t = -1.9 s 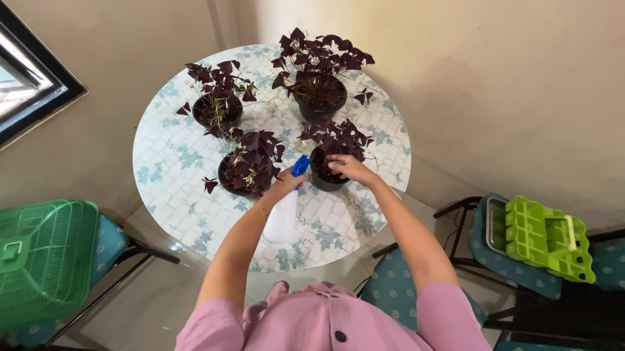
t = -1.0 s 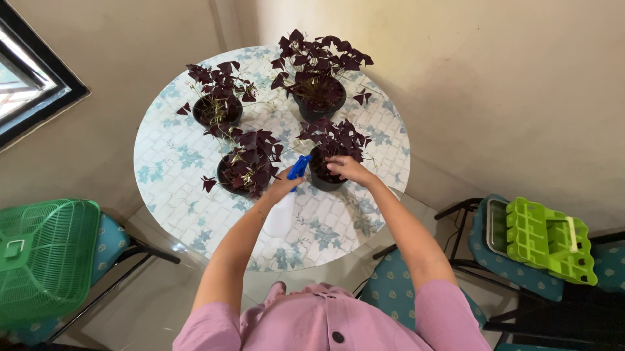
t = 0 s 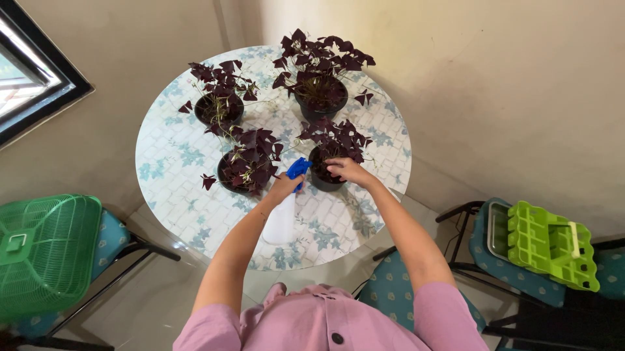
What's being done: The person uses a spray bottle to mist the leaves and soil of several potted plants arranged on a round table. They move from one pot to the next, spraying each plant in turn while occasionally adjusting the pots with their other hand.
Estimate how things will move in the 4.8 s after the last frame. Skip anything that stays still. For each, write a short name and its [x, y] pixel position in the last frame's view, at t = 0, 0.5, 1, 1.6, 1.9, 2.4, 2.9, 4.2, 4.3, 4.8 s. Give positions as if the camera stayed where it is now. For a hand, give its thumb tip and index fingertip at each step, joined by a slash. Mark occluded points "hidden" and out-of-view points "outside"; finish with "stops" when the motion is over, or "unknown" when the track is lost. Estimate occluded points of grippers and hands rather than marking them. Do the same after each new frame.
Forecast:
white spray bottle with blue trigger: [283, 207] [286, 206] [291, 212] [299, 223] [301, 231] [306, 233] [293, 247] [126, 279] [130, 271] [185, 181]
left hand: [307, 176]/[305, 182] [314, 177]/[307, 176] [317, 180]/[312, 186] [319, 183]/[317, 188] [321, 189]/[319, 194] [324, 194]/[322, 198] [320, 215]/[315, 211] [153, 287]/[108, 248] [150, 288]/[110, 243] [126, 226]/[121, 201]
right hand: [328, 168]/[325, 161] [328, 168]/[326, 161] [333, 169]/[330, 163] [334, 175]/[330, 168] [337, 173]/[333, 164] [339, 177]/[333, 166] [324, 193]/[319, 182] [122, 298]/[111, 256] [124, 291]/[110, 245] [159, 160]/[183, 145]

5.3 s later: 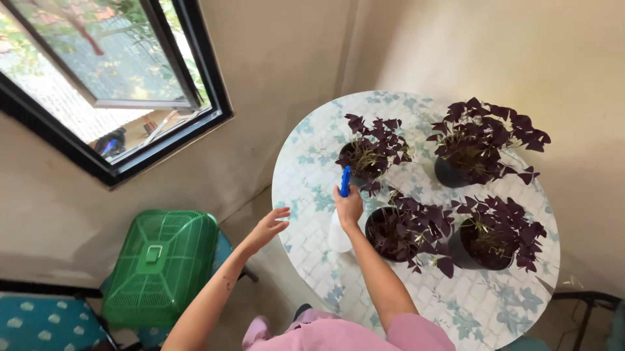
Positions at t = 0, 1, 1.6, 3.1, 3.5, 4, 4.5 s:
white spray bottle with blue trigger: [343, 214] [360, 218] [354, 221] stops
left hand: [289, 223]/[289, 207] [333, 208]/[337, 200] [328, 198]/[344, 179] [324, 187]/[342, 180] stops
right hand: [333, 188]/[343, 191] [355, 192]/[358, 190] [355, 189]/[357, 200] [352, 190]/[355, 200] [350, 190]/[353, 199] [350, 189]/[356, 191] [353, 190]/[355, 202]

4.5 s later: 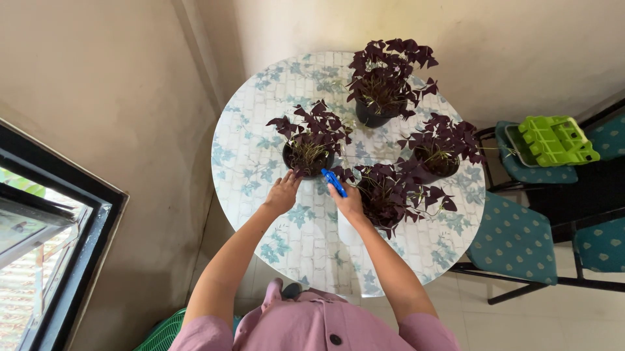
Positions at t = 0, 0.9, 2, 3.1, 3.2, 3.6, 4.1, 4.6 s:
left hand: [293, 196]/[301, 175] [293, 197]/[302, 174] [299, 179]/[308, 162] [294, 187]/[307, 163] [295, 188]/[308, 164] [294, 190]/[305, 165] [293, 195]/[304, 165] [293, 196]/[303, 166]

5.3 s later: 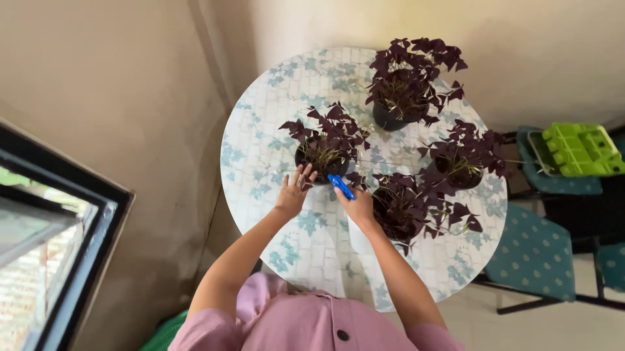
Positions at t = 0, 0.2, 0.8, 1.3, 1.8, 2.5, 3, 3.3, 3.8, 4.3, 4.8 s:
white spray bottle with blue trigger: [355, 218] [358, 223] [350, 235] [348, 233] [353, 232] [360, 227] [367, 228] stops
left hand: [298, 196]/[315, 171] [298, 199]/[317, 180] [305, 196]/[328, 189] [316, 195]/[329, 192] [330, 183]/[355, 176] [332, 187]/[347, 173] [336, 199]/[348, 173] stops
right hand: [334, 190]/[345, 197] [337, 198]/[344, 200] [346, 200]/[349, 206] [347, 196]/[357, 197] [348, 194]/[356, 190] [355, 193]/[357, 198] [357, 195]/[364, 190] [358, 197]/[363, 195] [354, 196]/[361, 193] [357, 192]/[361, 193] [361, 193]/[362, 199]

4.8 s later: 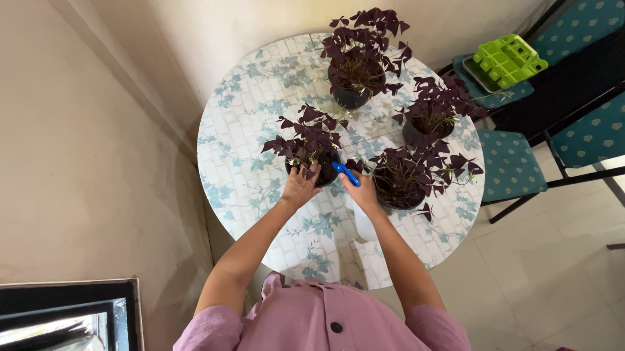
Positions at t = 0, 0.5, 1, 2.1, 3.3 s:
white spray bottle with blue trigger: [360, 204] [359, 204] [356, 206] [317, 230] [294, 206]
left hand: [322, 190]/[318, 164] [321, 190]/[319, 165] [321, 191]/[321, 166] [283, 163]/[279, 145] [275, 152]/[287, 135]
right hand: [340, 176]/[343, 181] [340, 177]/[341, 177] [336, 178]/[341, 183] [296, 219]/[300, 200] [279, 187]/[293, 180]

